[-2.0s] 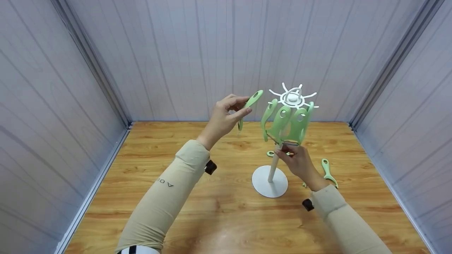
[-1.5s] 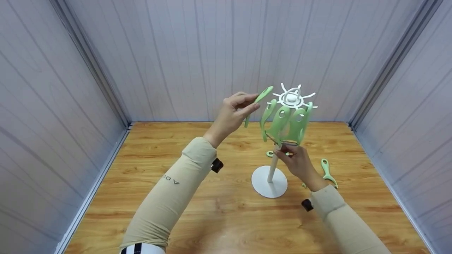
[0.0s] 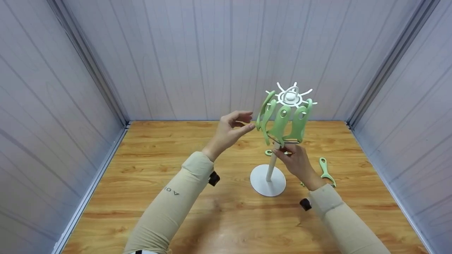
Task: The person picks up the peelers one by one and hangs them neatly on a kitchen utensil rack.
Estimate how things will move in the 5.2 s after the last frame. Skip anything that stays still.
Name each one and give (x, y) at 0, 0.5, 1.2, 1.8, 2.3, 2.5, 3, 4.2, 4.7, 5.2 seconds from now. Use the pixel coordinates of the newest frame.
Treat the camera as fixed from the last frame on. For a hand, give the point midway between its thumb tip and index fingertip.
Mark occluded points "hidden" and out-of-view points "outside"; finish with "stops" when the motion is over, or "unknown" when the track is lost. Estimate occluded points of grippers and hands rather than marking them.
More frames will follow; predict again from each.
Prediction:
left hand: (251, 118) (249, 131) (258, 143) (269, 152) (276, 155) stops
right hand: (271, 149) (271, 149) (283, 148) (299, 148) (306, 147) (306, 148) (306, 147) (298, 163) (299, 167) (298, 168)

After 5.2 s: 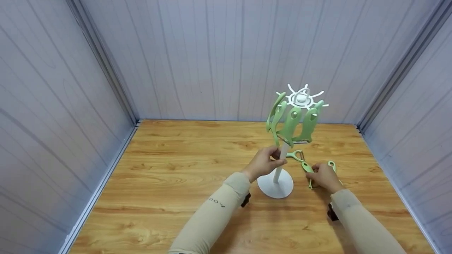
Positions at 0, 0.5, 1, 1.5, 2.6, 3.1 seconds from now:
light green peeler: (309, 173) (312, 170) (312, 164) (313, 157) (317, 139) (320, 128)
right hand: (306, 171) (308, 166) (308, 160) (310, 154) (312, 134) (315, 122)

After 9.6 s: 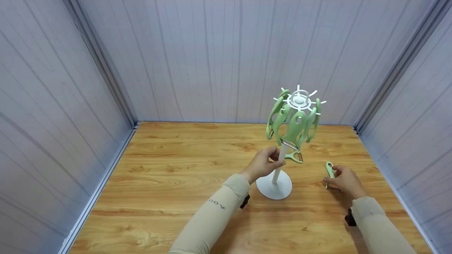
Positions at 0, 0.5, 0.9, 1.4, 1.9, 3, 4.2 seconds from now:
light green peeler: (331, 174) (330, 175) (326, 179) (326, 174) (324, 160) (322, 141) (327, 114)
right hand: (326, 172) (326, 177) (324, 181) (324, 174) (321, 161) (318, 138) (325, 114)

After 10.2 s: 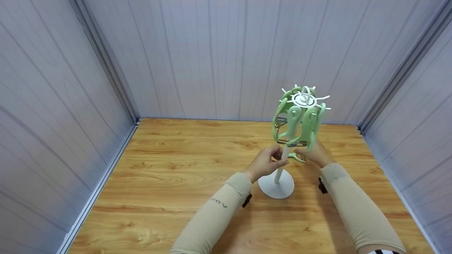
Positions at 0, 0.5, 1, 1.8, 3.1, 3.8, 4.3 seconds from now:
light green peeler: (293, 155) (293, 155) (292, 156) (296, 166) (310, 152) (316, 145) (320, 139)
right hand: (293, 142) (288, 152) (289, 155) (290, 165) (303, 148) (310, 140) (313, 135)

